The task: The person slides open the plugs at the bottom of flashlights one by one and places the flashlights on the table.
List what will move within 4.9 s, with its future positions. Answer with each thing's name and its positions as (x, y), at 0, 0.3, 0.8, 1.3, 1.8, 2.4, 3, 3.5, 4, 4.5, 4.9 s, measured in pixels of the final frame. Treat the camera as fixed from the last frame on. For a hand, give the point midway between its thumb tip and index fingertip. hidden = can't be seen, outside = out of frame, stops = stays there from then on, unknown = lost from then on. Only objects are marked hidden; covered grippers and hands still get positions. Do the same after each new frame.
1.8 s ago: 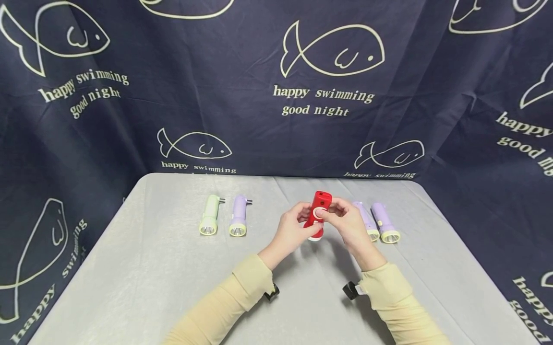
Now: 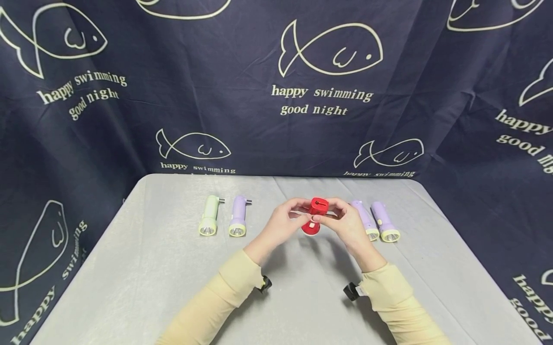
red flashlight with white logo: (315, 216) (313, 217) (313, 217) (312, 217) (312, 216) (310, 217) (308, 218) (303, 217) (297, 218) (295, 219) (294, 221)
left hand: (317, 210) (316, 208) (316, 205) (314, 208) (314, 206) (313, 206) (313, 207) (308, 207) (303, 207) (299, 209) (298, 212)
right hand: (321, 212) (320, 212) (318, 214) (317, 216) (316, 214) (315, 214) (313, 214) (308, 214) (302, 214) (300, 217) (299, 218)

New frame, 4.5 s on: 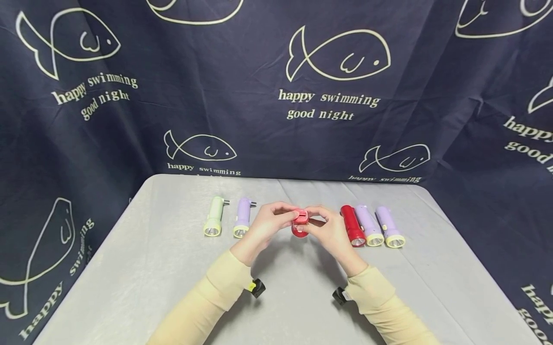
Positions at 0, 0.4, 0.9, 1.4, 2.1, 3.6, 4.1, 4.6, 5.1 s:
red flashlight with white logo: (300, 222) (298, 224) (297, 225) (297, 223) (298, 215) (293, 209) (289, 207) (282, 204) (279, 205)
left hand: (304, 212) (303, 215) (303, 217) (303, 215) (302, 202) (293, 216) (289, 212) (284, 209) (281, 208)
right hand: (305, 220) (304, 221) (302, 223) (302, 222) (304, 209) (299, 198) (300, 198) (294, 210) (289, 213)

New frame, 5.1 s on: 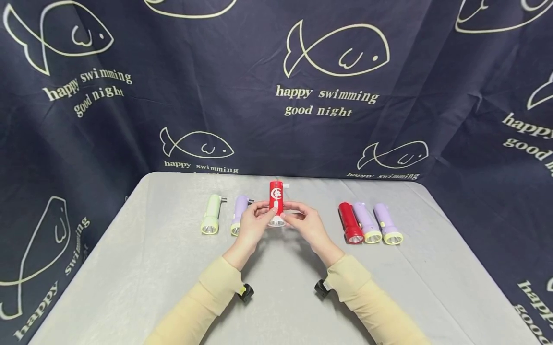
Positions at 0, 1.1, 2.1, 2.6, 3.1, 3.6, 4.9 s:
red flashlight with white logo: (276, 203) (270, 212) stops
left hand: (278, 206) (273, 215) (273, 220) (275, 217) (287, 206) (311, 202) (340, 217)
right hand: (287, 211) (281, 217) (279, 220) (283, 220) (302, 211) (332, 204) (353, 214)

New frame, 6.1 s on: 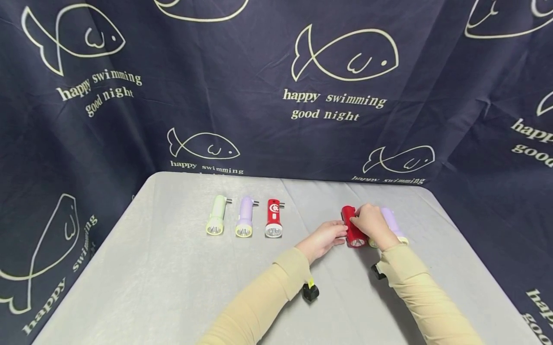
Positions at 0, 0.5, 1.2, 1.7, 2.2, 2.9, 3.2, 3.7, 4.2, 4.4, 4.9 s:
plain red flashlight: (353, 226) (352, 225) (346, 219) (342, 217) (338, 212) (335, 210) (334, 210) (330, 212) (328, 214) stops
left hand: (353, 227) (353, 228) (346, 222) (342, 219) (340, 214) (338, 215) (335, 217) (331, 219) (328, 219) stops
right hand: (360, 218) (359, 218) (354, 211) (351, 209) (347, 205) (345, 202) (344, 204) (340, 207) (337, 207) stops

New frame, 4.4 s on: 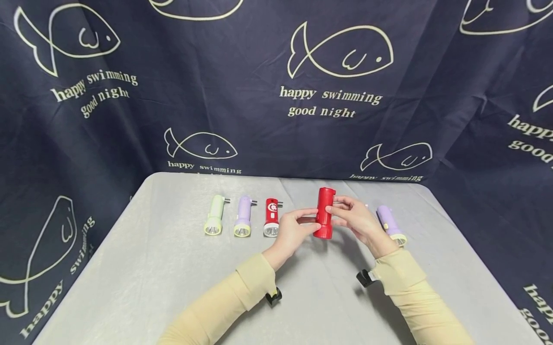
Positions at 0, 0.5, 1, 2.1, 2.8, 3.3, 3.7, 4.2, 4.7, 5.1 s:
plain red flashlight: (325, 213) (322, 212) (321, 212) (317, 216) stops
left hand: (325, 218) (323, 215) (324, 213) (321, 216) (316, 217) (316, 215) (315, 210) (314, 205) (317, 208) (316, 209)
right hand: (334, 205) (332, 204) (329, 207) (327, 207) (321, 211) (322, 210) (323, 210) (320, 213) stops

